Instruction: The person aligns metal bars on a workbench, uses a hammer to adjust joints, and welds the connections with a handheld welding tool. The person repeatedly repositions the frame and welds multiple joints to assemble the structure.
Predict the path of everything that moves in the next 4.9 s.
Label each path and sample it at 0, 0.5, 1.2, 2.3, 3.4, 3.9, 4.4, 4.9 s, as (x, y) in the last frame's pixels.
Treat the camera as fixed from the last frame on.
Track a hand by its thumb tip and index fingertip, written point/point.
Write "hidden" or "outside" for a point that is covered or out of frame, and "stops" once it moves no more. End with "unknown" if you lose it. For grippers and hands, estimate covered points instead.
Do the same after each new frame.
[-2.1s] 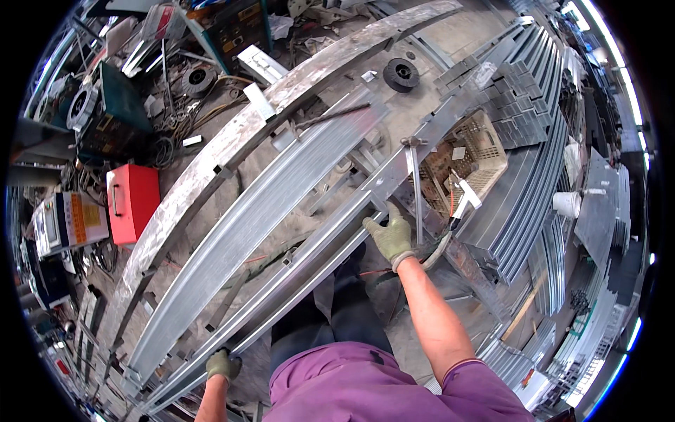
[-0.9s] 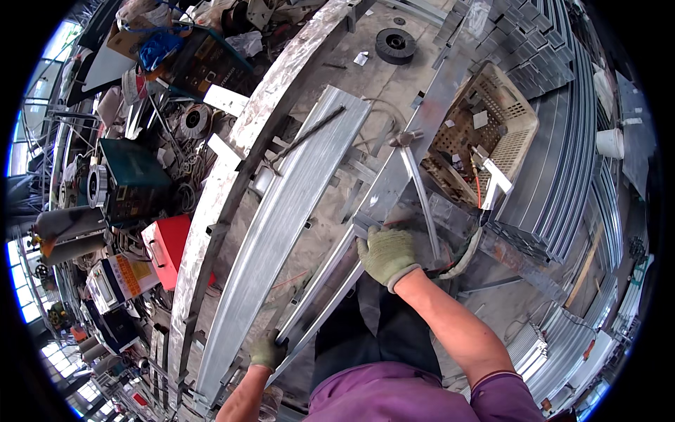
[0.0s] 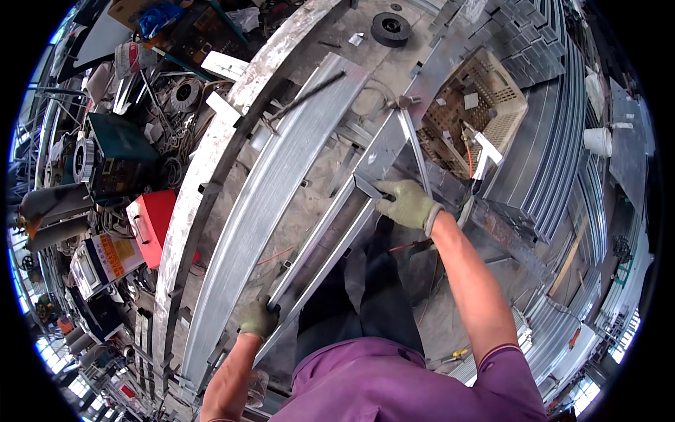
short mitred metal tube piece: (367, 188) (370, 186) (369, 178) (372, 256) (345, 284) (344, 283) (362, 300) (409, 273)
left hand: (277, 308)/(270, 302) (281, 307)/(272, 297) (291, 294)/(274, 268) (370, 275)/(357, 261) (331, 287)/(335, 273) (319, 277)/(318, 260) (338, 291)/(338, 283) (326, 284)/(319, 270)
right hand: (376, 204)/(374, 188) (380, 200)/(378, 185) (370, 187)/(380, 179) (402, 227)/(388, 227) (369, 283)/(362, 276) (344, 292)/(349, 277) (368, 295)/(369, 275) (419, 266)/(411, 259)

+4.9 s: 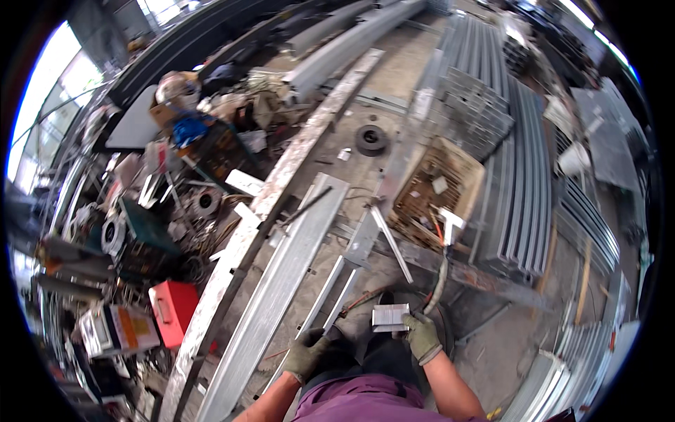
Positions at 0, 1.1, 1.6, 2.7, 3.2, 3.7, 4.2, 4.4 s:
short mitred metal tube piece: (390, 318) (264, 200) (271, 193) stops
short mitred metal tube piece: hidden hidden (446, 201) (435, 206) (450, 190) (404, 234) (363, 252) (369, 249)
long galvanized rectangular tube: (290, 359) (290, 359) (290, 359) (290, 359) (290, 359) (290, 359) (320, 353) (322, 345)
left hand: (329, 337)/(324, 331) (261, 199)/(265, 198) (347, 209)/(326, 188) (378, 222)/(369, 188) (382, 215)/(368, 190) (323, 286)/(309, 269) (315, 341)/(302, 324) (316, 334)/(301, 318)
right hand: (402, 316)/(396, 313) (438, 290)/(432, 293) (469, 219)/(469, 216) (433, 215)/(438, 209) (464, 183)/(447, 188) (416, 224)/(404, 232) (369, 252)/(369, 252) (378, 249)/(378, 250)

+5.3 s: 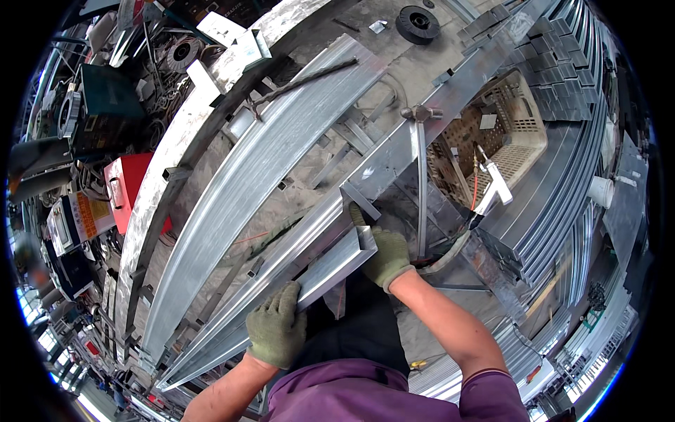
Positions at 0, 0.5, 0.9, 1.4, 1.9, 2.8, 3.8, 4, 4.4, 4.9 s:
short mitred metal tube piece: (356, 216) (376, 223) (395, 230) (366, 206) (358, 205) (357, 211) stops
long galvanized rectangular tube: (283, 309) (284, 310) (284, 300) (283, 297) (287, 295) (280, 302) (285, 304) (274, 308) (276, 306) (278, 304)
left hand: (301, 312)/(297, 286) (306, 309)/(301, 283) (306, 301)/(301, 275) (304, 298)/(298, 272) (309, 289)/(302, 268) (309, 251)/(293, 224) (336, 260)/(330, 238) (305, 253)/(290, 224) (301, 248)/(297, 224) (320, 247)/(310, 218)
right hand: (367, 249)/(365, 238) (370, 264)/(369, 251) (403, 239)/(408, 218) (384, 222)/(388, 196) (359, 217)/(364, 196) (388, 224)/(383, 211) (365, 232)/(368, 216) (363, 233)/(368, 216) (361, 235)/(367, 217) (368, 232)/(368, 212)

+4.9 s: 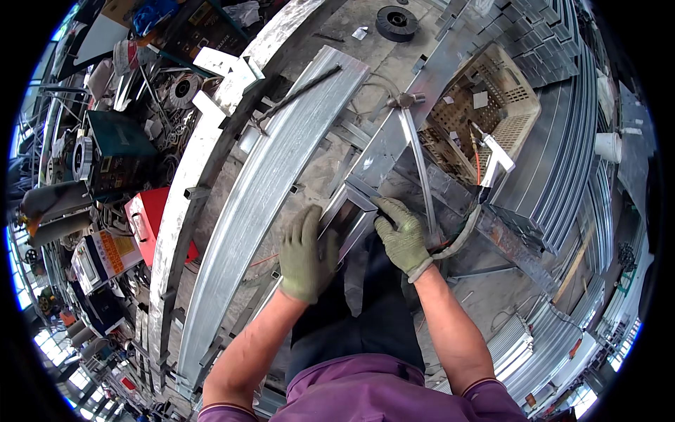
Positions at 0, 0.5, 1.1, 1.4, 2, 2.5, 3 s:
left hand: (334, 238)/(321, 212) (353, 245)/(339, 230) (337, 270)/(316, 261) (325, 264)/(311, 260) (326, 261)/(309, 257) (336, 265)/(322, 247) (341, 263)/(329, 243)
right hand: (378, 219)/(374, 200) (382, 213)/(372, 201) (388, 231)/(382, 221) (364, 254)/(359, 247) (347, 255)/(344, 247) (379, 219)/(379, 203) (380, 214)/(376, 202)

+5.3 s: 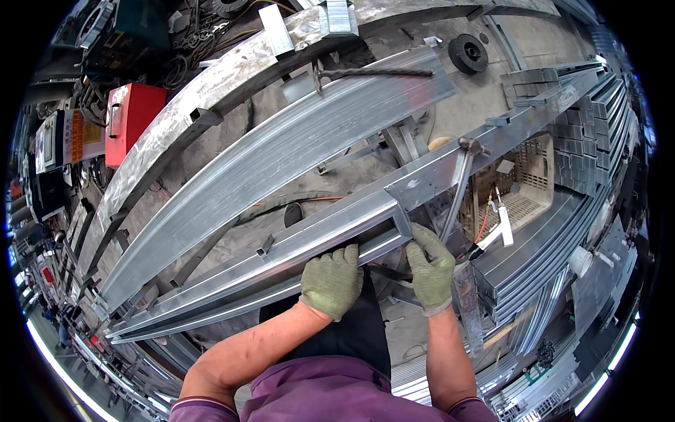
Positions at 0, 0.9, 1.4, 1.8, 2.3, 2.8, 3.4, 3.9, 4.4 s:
long galvanized rectangular tube: (301, 283) (292, 287) (295, 279) (297, 286) (298, 283) (301, 287) (303, 293) (307, 284) (289, 276)
silver handheld welding gun: (503, 225) (503, 225) (503, 225) (503, 225) (503, 225) (503, 225) (490, 223) (519, 275) (474, 310)
left hand: (356, 270)/(350, 249) (340, 261)/(337, 238) (351, 258)/(344, 236) (358, 255)/(364, 218) (365, 253)/(385, 220) (352, 249)/(371, 220) (345, 255)/(360, 227) (367, 249)/(389, 223) (374, 248)/(397, 221)
right hand: (411, 247)/(410, 228) (398, 247)/(399, 229) (404, 245)/(404, 226) (405, 243)/(405, 225) (397, 247)/(400, 225) (476, 261)/(479, 257) (480, 231)/(476, 229) (500, 282)/(502, 276) (445, 327)/(452, 307)

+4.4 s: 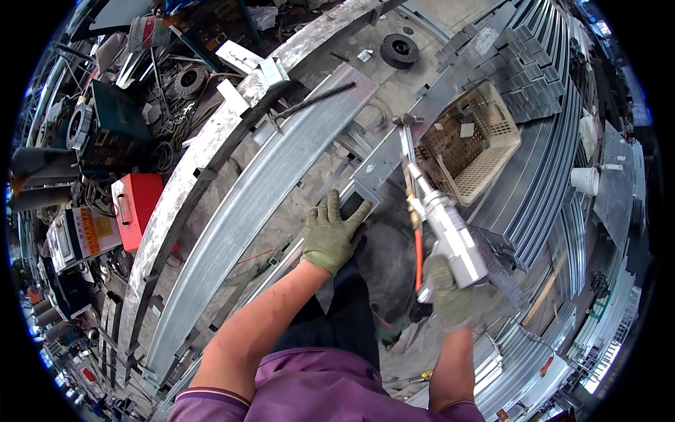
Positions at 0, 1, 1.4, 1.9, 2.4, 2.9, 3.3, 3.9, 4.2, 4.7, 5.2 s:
long galvanized rectangular tube: (301, 274) (297, 279) (297, 278) (298, 278) (297, 278) (298, 278) (298, 278) (298, 280) (297, 280) (295, 290) (295, 290)
silver handheld welding gun: (451, 234) (395, 246) (393, 245) (392, 246) (392, 249) (393, 253) (391, 257) (433, 264) (500, 240) (512, 187) (458, 181)
left hand: (362, 230)/(368, 200) (363, 230)/(357, 211) (364, 231)/(357, 210) (363, 231)/(357, 211) (363, 232)/(357, 211) (364, 232)/(356, 214) (362, 233)/(355, 217) (366, 234)/(354, 218) (366, 231)/(352, 217) (354, 240)/(340, 224) (345, 250)/(333, 238)
right hand: (435, 260)/(437, 244) (377, 268)/(383, 261) (375, 268)/(383, 259) (372, 269)/(381, 264) (373, 271)/(380, 269) (375, 277)/(382, 265) (371, 276)/(379, 270) (415, 292)/(416, 278) (474, 259)/(473, 242) (514, 216)/(509, 201) (475, 205)/(464, 187)

